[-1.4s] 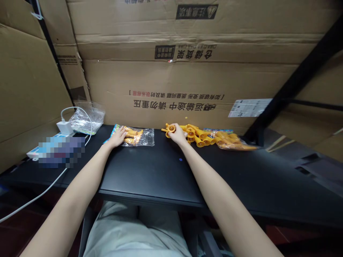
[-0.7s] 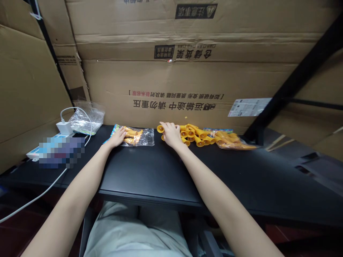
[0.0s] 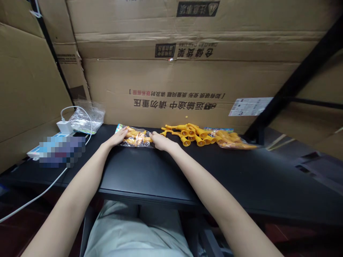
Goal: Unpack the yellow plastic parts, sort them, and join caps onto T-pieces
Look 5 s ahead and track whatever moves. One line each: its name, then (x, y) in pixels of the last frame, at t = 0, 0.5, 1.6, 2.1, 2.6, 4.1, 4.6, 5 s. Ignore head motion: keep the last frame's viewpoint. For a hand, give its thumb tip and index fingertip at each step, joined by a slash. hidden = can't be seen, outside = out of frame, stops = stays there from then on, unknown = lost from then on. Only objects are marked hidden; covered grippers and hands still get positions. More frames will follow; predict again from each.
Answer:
clear plastic bag with colorful header: (135, 137) (137, 138) (138, 138) (140, 139) (141, 140) (140, 147) (141, 150) (142, 151)
left hand: (128, 130)/(129, 128) (128, 130)/(129, 128) (129, 130)/(131, 127) (132, 129)/(135, 128) (130, 130)/(132, 127) (130, 133)/(128, 131) (130, 134)/(127, 135) (131, 135)/(128, 134)
right hand: (155, 143)/(149, 138) (156, 145)/(156, 145) (148, 138)/(146, 133) (149, 139)/(150, 139) (146, 141)/(149, 143) (154, 133)/(157, 132) (154, 135)/(156, 134) (154, 135)/(155, 135)

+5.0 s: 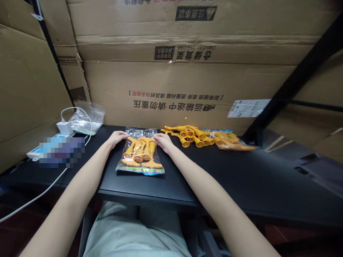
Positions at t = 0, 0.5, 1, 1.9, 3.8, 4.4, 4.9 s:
clear plastic bag with colorful header: (141, 152) (140, 154) (139, 154) (135, 155) (240, 139) (234, 138) (234, 138)
left hand: (130, 135)/(128, 135) (126, 137)/(127, 135) (124, 138)/(127, 139) (125, 135)/(128, 138) (126, 132)/(129, 128) (114, 133)/(110, 129) (107, 133)/(98, 128)
right hand: (153, 136)/(154, 135) (154, 139)/(155, 136) (157, 139)/(155, 140) (143, 144)/(141, 144) (233, 120)/(260, 113) (163, 137)/(159, 131) (161, 142)/(159, 138)

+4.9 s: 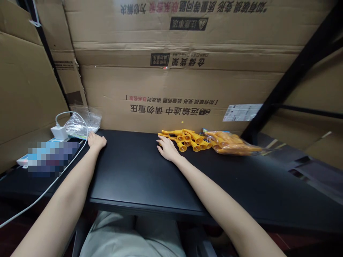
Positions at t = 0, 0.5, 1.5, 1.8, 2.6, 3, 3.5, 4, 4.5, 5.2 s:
clear plastic bag with colorful header: (83, 124) (84, 123) (128, 133) (133, 139) (130, 140) (127, 139) (127, 139) (128, 141) (125, 141) (132, 141)
yellow plastic horn-shaped part: hidden hidden hidden hidden (162, 140) (160, 140) (155, 138) (150, 146) (148, 146) (147, 149)
left hand: (104, 138)/(94, 133) (101, 136)/(96, 136) (122, 145)/(134, 143) (118, 149)/(127, 149) (126, 144)/(119, 140) (124, 143)/(117, 140) (124, 143)/(117, 139) (123, 144)/(117, 139) (134, 144)/(132, 147) (144, 149)/(144, 150)
right hand: (158, 146)/(156, 142) (158, 147)/(156, 142) (159, 146)/(156, 140) (158, 146)/(158, 140) (161, 145)/(158, 142) (164, 145)/(165, 143) (160, 143)/(159, 139) (157, 149)/(155, 145) (155, 150)/(152, 146) (146, 151)/(143, 149)

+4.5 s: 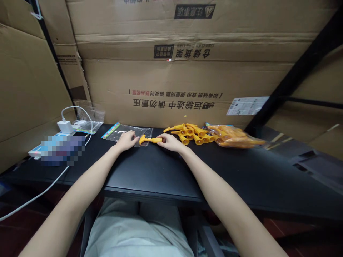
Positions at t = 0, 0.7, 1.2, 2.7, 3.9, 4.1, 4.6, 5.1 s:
clear plastic bag with colorful header: (129, 134) (136, 134) (140, 136) (151, 139) (133, 136) (133, 136) (133, 136) (136, 138)
yellow plastic horn-shaped part: (152, 140) (150, 142) (142, 141) (141, 142) (130, 139) stops
yellow plastic horn-shaped part: (174, 128) (174, 128) (174, 128) (174, 128) (174, 128) (174, 128) (157, 133) (149, 134)
left hand: (138, 137)/(136, 140) (147, 142)/(147, 143) (118, 130)/(120, 131) (131, 134)/(134, 135) (127, 134)/(127, 132) (127, 134)/(127, 132) (125, 133)/(124, 131) (129, 135)/(127, 132)
right hand: (158, 143)/(156, 140) (149, 144)/(147, 142) (149, 147)/(147, 140) (147, 145)/(143, 140) (181, 128)/(181, 124) (179, 127)/(179, 123) (161, 132)/(162, 129) (154, 139)/(156, 135)

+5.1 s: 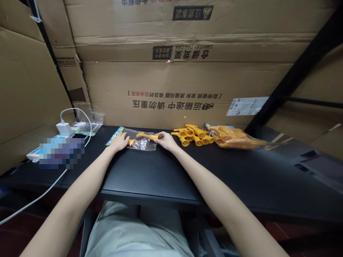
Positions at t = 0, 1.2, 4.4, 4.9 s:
clear plastic bag with colorful header: (135, 140) (143, 144) stops
yellow plastic horn-shaped part: (131, 142) (138, 147) (132, 144) (132, 144)
yellow plastic horn-shaped part: (148, 136) (144, 137) (138, 135) (138, 135)
left hand: (129, 136)/(126, 133) (138, 140)/(138, 136) (83, 144)/(73, 138) unknown
right hand: (154, 141)/(155, 136) (150, 143)/(147, 138) (171, 130)/(167, 130) (171, 130)/(167, 130)

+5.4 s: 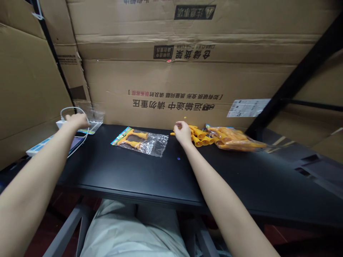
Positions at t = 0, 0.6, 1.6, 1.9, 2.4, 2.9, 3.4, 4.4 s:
clear plastic bag with colorful header: (141, 142) (142, 141) (133, 139) (134, 141) (138, 143) (138, 144) (140, 143) (137, 140)
yellow plastic horn-shaped part: hidden (181, 136) (151, 140) (155, 140) (153, 139) (150, 139) (143, 140) (140, 138)
yellow plastic horn-shaped part: hidden hidden (181, 139) (181, 139) (181, 139) (181, 139) (181, 139) (167, 139)
right hand: (176, 127)/(174, 125) (179, 133)/(179, 133) (151, 137)/(150, 137) (161, 140)/(157, 138) (158, 141)/(159, 142) (153, 141)/(155, 144) (150, 141)/(148, 136) (172, 137)/(168, 137)

